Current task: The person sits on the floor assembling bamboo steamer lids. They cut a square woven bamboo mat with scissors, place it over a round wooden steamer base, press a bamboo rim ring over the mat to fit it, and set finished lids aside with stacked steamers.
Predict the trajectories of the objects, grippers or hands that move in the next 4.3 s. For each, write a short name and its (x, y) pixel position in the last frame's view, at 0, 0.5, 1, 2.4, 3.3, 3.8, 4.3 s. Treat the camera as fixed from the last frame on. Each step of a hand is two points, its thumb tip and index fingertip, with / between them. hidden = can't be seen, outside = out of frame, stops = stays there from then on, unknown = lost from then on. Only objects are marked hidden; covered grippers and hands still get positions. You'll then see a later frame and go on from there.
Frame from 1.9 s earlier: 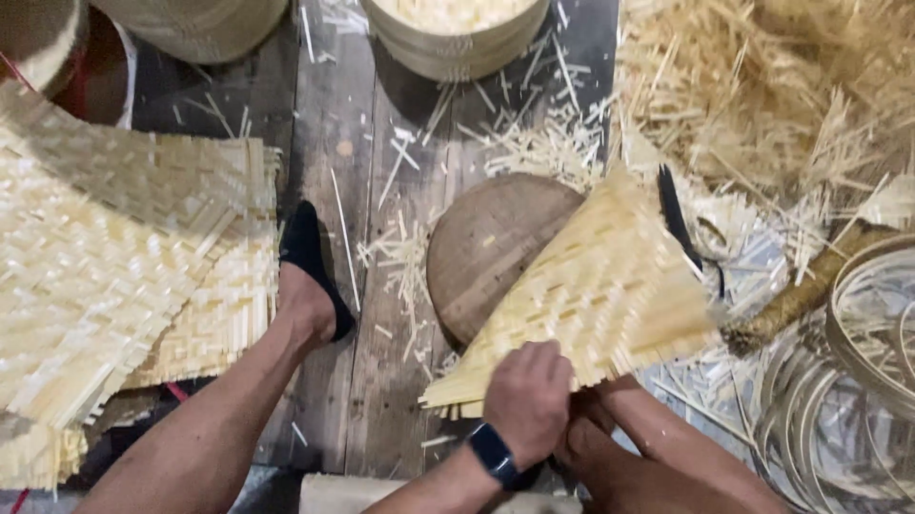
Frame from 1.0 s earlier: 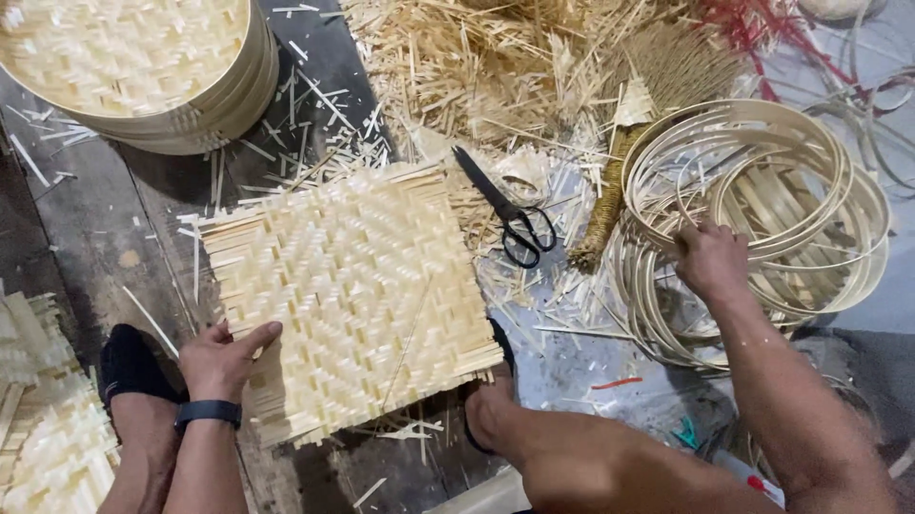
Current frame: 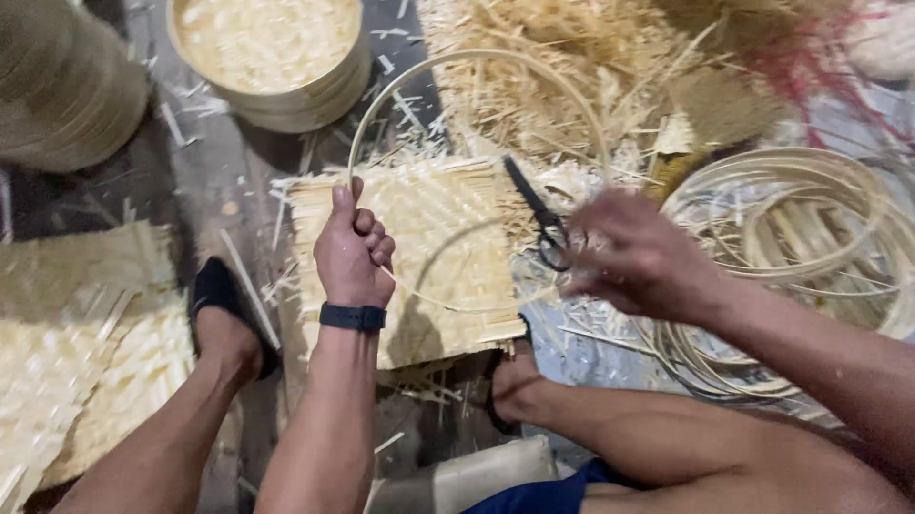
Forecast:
woven bamboo mat: (415, 260) (415, 260) (415, 260) (426, 225) (420, 260) (416, 263) (410, 262)
bamboo rim ring: (479, 180) (425, 260) (428, 259) (440, 244) (422, 270) (417, 267) (410, 265)
left hand: (342, 190)/(369, 186) (329, 258)/(325, 249) (345, 285)/(334, 270) (415, 172)/(409, 156) (405, 184)/(393, 204) (363, 206)/(359, 234) (292, 235)/(292, 243)
right hand: (578, 273)/(568, 238) (511, 234)/(516, 218) (504, 240)/(512, 234) (400, 337)/(401, 282) (452, 190)/(463, 198) (461, 188)/(465, 218) (583, 170)/(590, 193)

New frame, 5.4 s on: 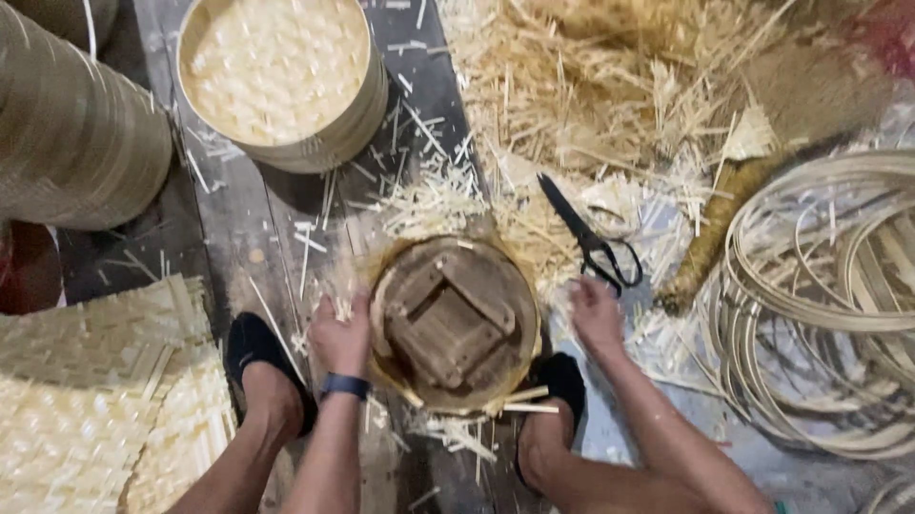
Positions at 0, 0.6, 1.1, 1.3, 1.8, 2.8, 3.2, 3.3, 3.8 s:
black scissors: (588, 240) (592, 304) (604, 305) (568, 290) (550, 276) (522, 264) (543, 282) (544, 292) (521, 261)
left hand: (363, 288)/(336, 293) (497, 320)/(468, 270) (494, 324)/(467, 272) (491, 325)/(467, 271) (493, 345)/(484, 283) (502, 338)/(461, 295) (502, 363)/(470, 310) stops
right hand: (576, 284)/(579, 278) (601, 352)/(611, 340) (594, 350)/(606, 329) (575, 318)/(604, 312) (564, 298)/(589, 289) (556, 280)/(573, 264) (567, 318)/(588, 290) (567, 325)/(590, 301) (560, 291)/(576, 277)

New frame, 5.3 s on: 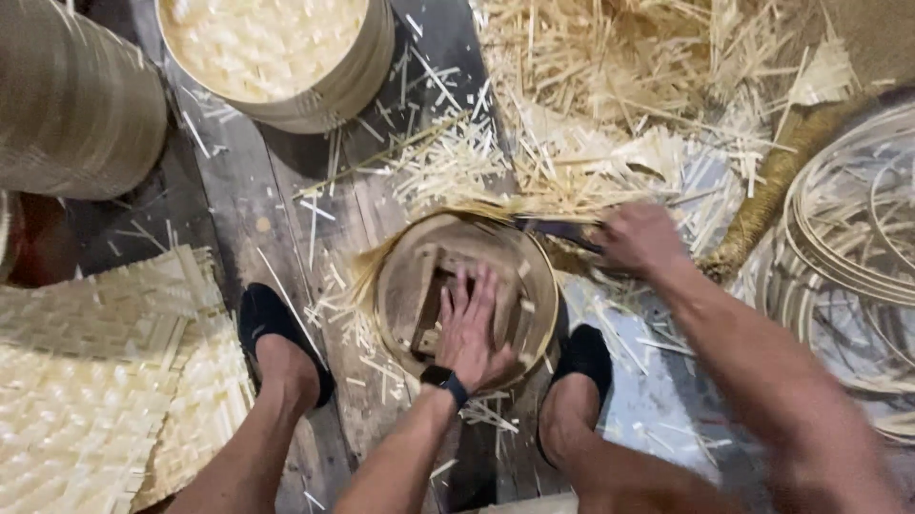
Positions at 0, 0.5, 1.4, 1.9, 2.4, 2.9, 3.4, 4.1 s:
woven bamboo mat: (460, 297) (467, 300) (474, 312) (477, 305) (473, 307) (472, 317) hidden hidden
bamboo rim ring: (465, 301) (470, 305) (474, 316) (477, 309) (471, 311) (472, 320) stops
round wooden mold: (465, 301) (470, 305) (473, 315) (476, 308) (471, 310) (471, 319) stops
black scissors: (569, 230) (578, 236) (559, 244) (576, 256) (576, 240) (582, 248) (559, 238) (582, 215)
left hand: (507, 346)/(493, 269) (485, 366)/(502, 291) (525, 353)/(487, 289) (523, 354)/(491, 288) (493, 344)/(492, 296) (470, 360)/(493, 323) (451, 370)/(488, 336) (452, 376)/(484, 343)
right hand: (600, 250)/(618, 240) (607, 255)/(624, 245) (597, 256)/(613, 238) (601, 288)/(626, 268) (604, 263)/(627, 240) (614, 272)/(637, 251) (598, 251)/(609, 239) (607, 247)/(629, 242)

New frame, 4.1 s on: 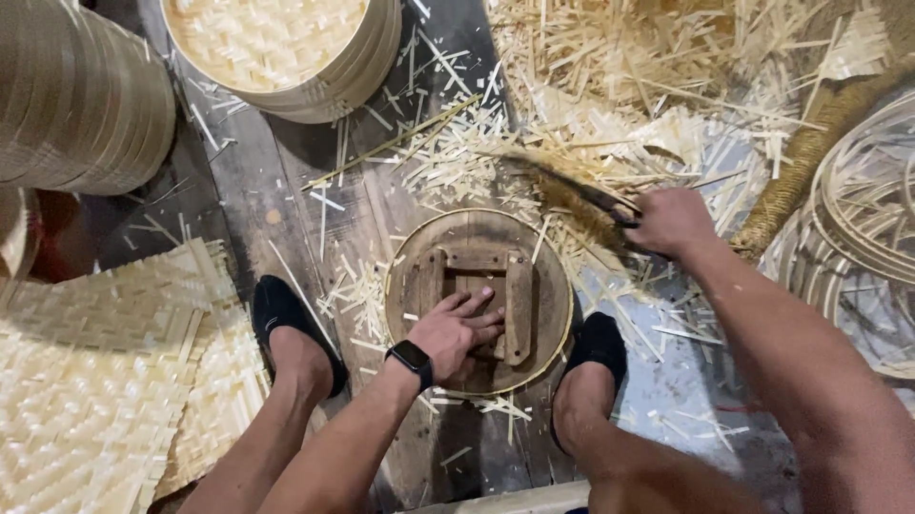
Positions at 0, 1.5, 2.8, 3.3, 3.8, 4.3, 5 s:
woven bamboo mat: hidden hidden hidden hidden (497, 250) (382, 228) (463, 267)
bamboo rim ring: (479, 301) (484, 301) (481, 284) (470, 290) (501, 251) (382, 228) (463, 267)
round wooden mold: (479, 301) (485, 303) (483, 281) (474, 284) (533, 270) (539, 260) (494, 271)
black scissors: (598, 197) (667, 252) stops
left hand: (465, 360)/(497, 327) (540, 217)/(520, 207) (444, 351)/(436, 348) (433, 346)/(426, 347) (451, 335)/(431, 279) (235, 212)/(263, 241) (531, 351)/(542, 306)
right hand: (624, 230)/(646, 224) (566, 284)/(575, 288) (569, 310)/(573, 305) (557, 289)/(574, 267) (602, 218)/(542, 220) (590, 255)/(547, 251) (612, 310)/(594, 304)

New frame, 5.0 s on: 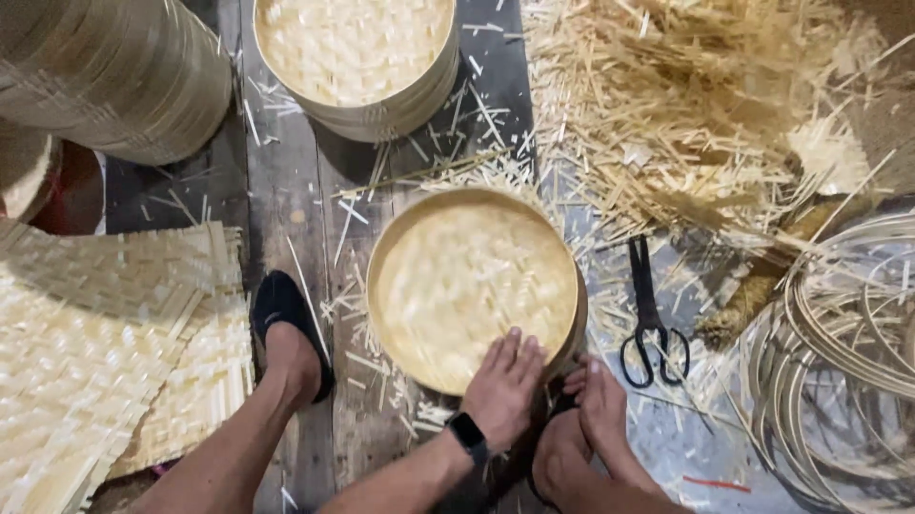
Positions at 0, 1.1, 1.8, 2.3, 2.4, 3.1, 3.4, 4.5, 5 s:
woven bamboo mat: (472, 290) (331, 17) (342, 53) stops
bamboo rim ring: (472, 290) (333, 18) (339, 42) stops
woven bamboo mat: (89, 350) (89, 350) (89, 350) (3, 381) (4, 359) (307, 220) (487, 303) (495, 295) (473, 292)
left hand: (519, 382)/(536, 339) (360, 117)/(352, 74) (234, 339)/(144, 358) (230, 320)/(262, 333) (249, 328)/(286, 333) (328, 300)/(331, 297) (390, 296)/(377, 286) (412, 319)/(399, 315) (396, 303)/(377, 310)
right hand: (594, 356)/(575, 350) (588, 358)/(571, 370) (580, 346)/(571, 364) (568, 345)/(563, 363) (570, 345)/(564, 362) (626, 319)/(613, 282) (562, 295)/(579, 284) (483, 352)/(483, 308) (566, 301)/(579, 291)

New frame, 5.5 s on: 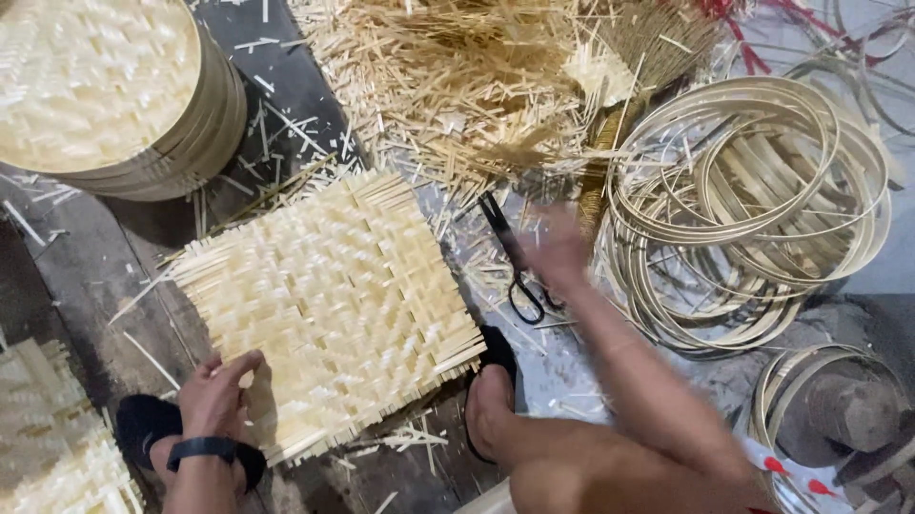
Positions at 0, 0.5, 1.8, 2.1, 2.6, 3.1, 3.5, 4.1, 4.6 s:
woven bamboo mat: (332, 314) (311, 323) stops
bamboo rim ring: (722, 160) (753, 170) (319, 307) (195, 307) (289, 298) (251, 255) (306, 302) (326, 312) (332, 305)
left hand: (254, 353)/(228, 356) (220, 340)/(194, 325) (147, 376)/(178, 361) (222, 408)/(242, 398) (119, 386)/(155, 370) (238, 420)/(146, 429) (198, 365)/(182, 349) (238, 372)/(225, 357) (250, 367)/(235, 354)
right hand: (515, 245)/(530, 211) (722, 231)/(742, 229) (396, 210)/(395, 227) (276, 306)/(263, 270) (381, 219)/(370, 218) (355, 257)/(340, 230) (393, 260)/(392, 242) (398, 262)/(409, 249) (404, 257)/(413, 246)

